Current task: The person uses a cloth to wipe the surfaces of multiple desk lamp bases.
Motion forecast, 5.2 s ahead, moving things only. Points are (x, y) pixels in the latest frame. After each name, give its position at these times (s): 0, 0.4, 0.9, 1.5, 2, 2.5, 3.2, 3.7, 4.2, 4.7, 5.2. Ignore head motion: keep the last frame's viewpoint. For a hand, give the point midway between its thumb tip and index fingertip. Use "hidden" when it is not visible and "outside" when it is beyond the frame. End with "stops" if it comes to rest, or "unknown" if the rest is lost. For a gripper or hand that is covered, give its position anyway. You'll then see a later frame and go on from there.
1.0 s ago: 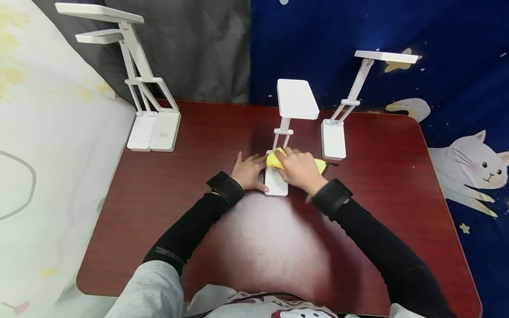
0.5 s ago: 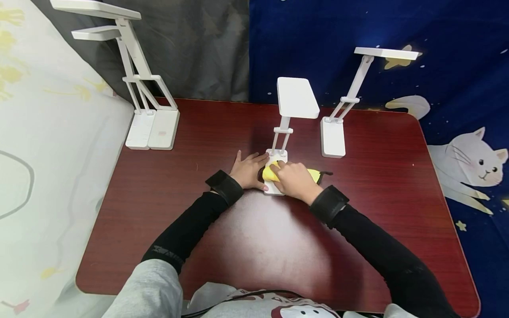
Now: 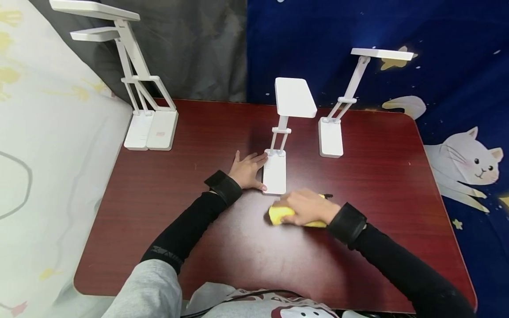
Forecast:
yellow cloth: (293, 215) (293, 163) (296, 201) (287, 162) (285, 183) (291, 213) (309, 225) (312, 230) (312, 224) (311, 228) (312, 229)
slim white desk lamp: (282, 130) (282, 130) (282, 130) (282, 130) (282, 130) (282, 129) (304, 99) (306, 93) stops
large white desk lamp: (145, 78) (145, 78) (145, 78) (145, 78) (145, 78) (145, 78) (145, 78) (145, 78) (148, 82) (151, 86) (198, 112)
right hand: (282, 207) (283, 164) (285, 202) (275, 157) (274, 177) (282, 211) (297, 224) (302, 227) (302, 222) (301, 225) (301, 227)

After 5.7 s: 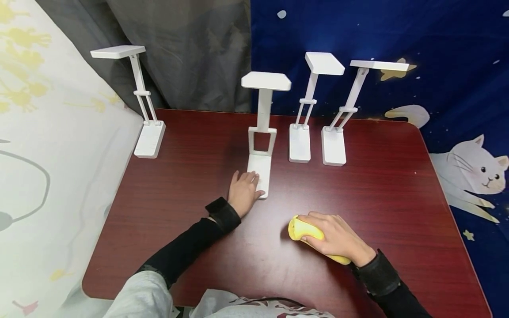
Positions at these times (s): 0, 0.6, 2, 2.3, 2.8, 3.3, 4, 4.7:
yellow cloth: (314, 235) (304, 184) (286, 190) (280, 159) (279, 181) (283, 197) (287, 169) hidden
large white desk lamp: (262, 130) (275, 128) stops
left hand: (265, 184) (273, 177) unknown
right hand: (304, 232) (293, 180) (274, 184) (270, 157) (269, 179) (273, 192) (276, 164) unknown

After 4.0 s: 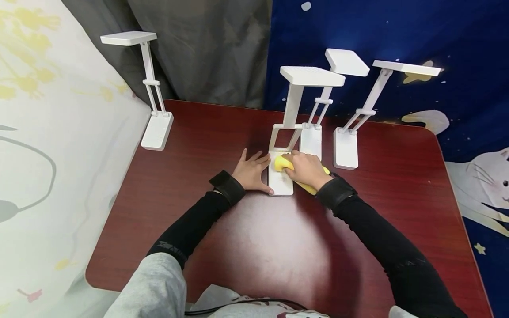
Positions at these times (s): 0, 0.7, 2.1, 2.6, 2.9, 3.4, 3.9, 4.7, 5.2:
yellow cloth: (298, 170) hidden (310, 188) (310, 172) (310, 175) (310, 198) (314, 183) (310, 195) (287, 216)

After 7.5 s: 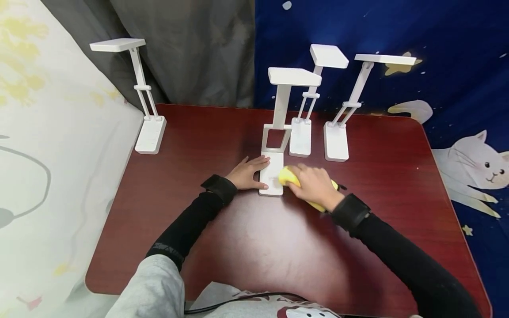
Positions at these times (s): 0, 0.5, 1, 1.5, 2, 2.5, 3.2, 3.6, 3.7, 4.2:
yellow cloth: (303, 185) (289, 166) (294, 201) (284, 163) (281, 179) (289, 202) (291, 174) (294, 200) (297, 208) (283, 159)
right hand: (291, 177) (281, 160) (283, 195) (274, 157) (271, 172) (276, 193) (280, 168) (284, 198) (285, 200) (274, 154)

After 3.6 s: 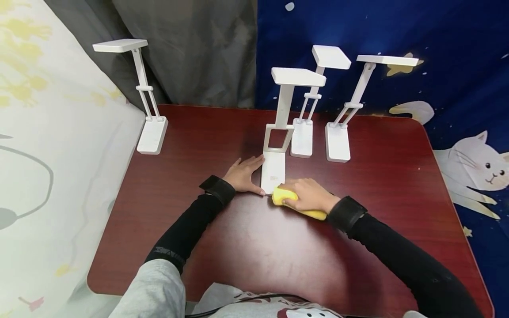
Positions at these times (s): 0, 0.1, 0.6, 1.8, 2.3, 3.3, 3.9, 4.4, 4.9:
yellow cloth: (296, 201) (299, 208) (285, 159) (298, 214) (321, 217) (322, 225) (320, 229) (322, 235) (324, 237)
large white desk lamp: (280, 126) (280, 126) (280, 126) (279, 123) (272, 100) (273, 86) stops
slim white desk lamp: (145, 87) (145, 87) (145, 87) (145, 87) (145, 87) (145, 88) (151, 99) (189, 133) (252, 136)
right hand: (286, 198) (287, 201) (276, 155) (286, 212) (309, 214) (311, 221) (308, 225) (310, 231) (312, 231)

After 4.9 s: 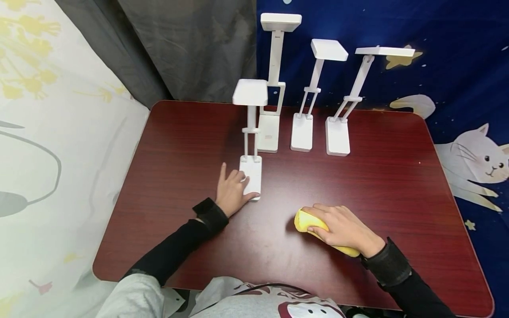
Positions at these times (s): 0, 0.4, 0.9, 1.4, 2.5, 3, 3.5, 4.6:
yellow cloth: (321, 228) (322, 225) (297, 168) (292, 175) (281, 169) (281, 189) (288, 206) (293, 207)
slim white desk lamp: (251, 130) (276, 127) stops
left hand: (257, 187) (278, 183) (270, 176) (268, 177) stops
right hand: (310, 223) (309, 219) (284, 162) (281, 171) (269, 163) (271, 187) (276, 200) (280, 195)

